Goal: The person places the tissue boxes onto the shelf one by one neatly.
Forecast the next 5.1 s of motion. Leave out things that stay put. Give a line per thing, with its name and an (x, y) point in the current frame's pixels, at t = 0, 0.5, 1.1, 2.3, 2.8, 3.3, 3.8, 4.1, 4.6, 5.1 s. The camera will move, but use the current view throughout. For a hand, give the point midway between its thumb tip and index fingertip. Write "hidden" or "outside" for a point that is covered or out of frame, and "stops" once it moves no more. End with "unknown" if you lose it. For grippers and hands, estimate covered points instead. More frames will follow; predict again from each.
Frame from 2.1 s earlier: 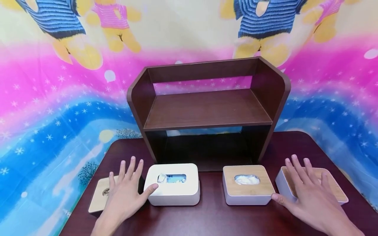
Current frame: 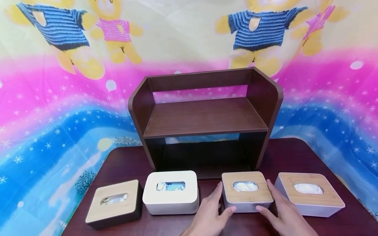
small white tissue box with bamboo lid: (246, 191) (247, 192) (243, 187) (230, 159) stops
left hand: (231, 194) (230, 193) (227, 189) (216, 163) (216, 160) (216, 160) (218, 159) (219, 155) (209, 155) (188, 164)
right hand: (263, 194) (267, 195) (265, 190) (251, 161) (249, 159) (249, 158) (249, 157) (247, 155) (236, 159) (215, 174)

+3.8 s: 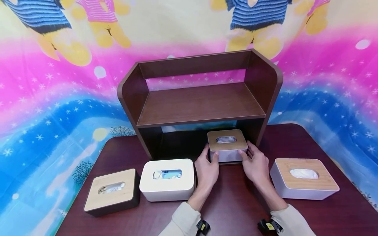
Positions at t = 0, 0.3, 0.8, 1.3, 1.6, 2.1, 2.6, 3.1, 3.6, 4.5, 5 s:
all-white rounded tissue box: (168, 180) (168, 180) (168, 180) (168, 180) (168, 180) (168, 180) (168, 179) (168, 179) (169, 178) (179, 167) (182, 155)
left hand: (215, 147) (216, 144) (205, 145) (185, 154) (170, 157) (152, 164) (149, 174) (148, 182) (149, 183) (159, 173) (161, 160)
right hand: (246, 145) (244, 144) (232, 148) (211, 163) (203, 168) (193, 173) (189, 177) (190, 179) (193, 179) (204, 168) (206, 156)

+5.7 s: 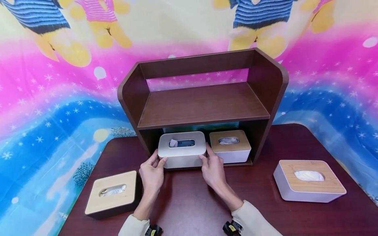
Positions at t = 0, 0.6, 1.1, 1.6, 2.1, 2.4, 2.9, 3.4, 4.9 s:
black tissue box with light wooden lid: (113, 194) (113, 194) (113, 194) (113, 194) (113, 194) (113, 194) (113, 194) (113, 194) (131, 188)
left hand: (163, 153) (164, 153) (164, 152) (164, 151) (163, 160) (151, 164) (123, 171) (98, 184) (110, 199)
right hand: (205, 149) (204, 148) (204, 149) (201, 148) (183, 161) (170, 169) (152, 180) (140, 189) (153, 186)

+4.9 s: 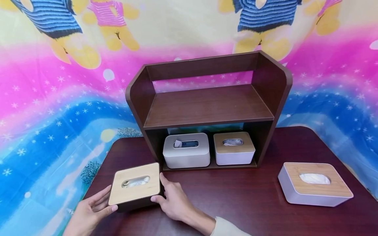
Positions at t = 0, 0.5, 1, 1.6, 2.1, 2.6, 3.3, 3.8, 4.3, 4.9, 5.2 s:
black tissue box with light wooden lid: (136, 187) (154, 181) (171, 177) (180, 170) (180, 158) (178, 146) (173, 124) (174, 104) stops
left hand: (116, 197) (134, 189) (149, 186) (158, 178) (156, 163) (151, 148) (143, 125) (146, 105) (148, 101) stops
right hand: (157, 185) (175, 181) (192, 179) (204, 173) (206, 161) (206, 146) (204, 122) (203, 101) (200, 96) (198, 97) (197, 98)

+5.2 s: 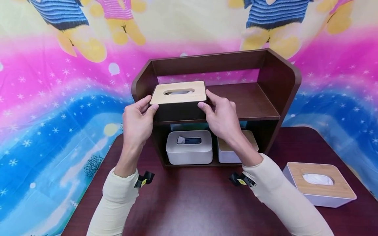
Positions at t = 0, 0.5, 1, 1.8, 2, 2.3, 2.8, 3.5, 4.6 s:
left hand: (155, 99) (155, 99) (157, 116) (194, 147) (205, 152) (220, 159) (252, 168) (290, 177) (302, 185)
right hand: (204, 95) (204, 97) (214, 116) (228, 153) (239, 157) (256, 161) (286, 166) (336, 172) (347, 186)

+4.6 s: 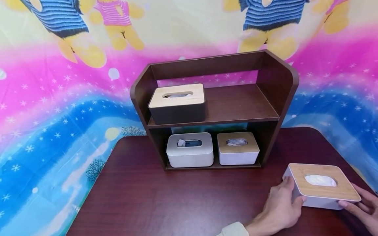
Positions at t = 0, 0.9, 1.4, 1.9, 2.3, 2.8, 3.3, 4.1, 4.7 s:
large white tissue box with bamboo lid: (321, 186) (304, 181) (280, 173) (261, 169) (247, 166) (238, 160) (238, 150) (244, 129) (246, 103)
left hand: (303, 187) (288, 181) (262, 174) (242, 170) (228, 166) (217, 161) (215, 152) (218, 128) (220, 102)
right hand: (351, 187) (334, 184) (308, 177) (285, 172) (270, 168) (263, 162) (267, 151) (279, 128) (280, 99)

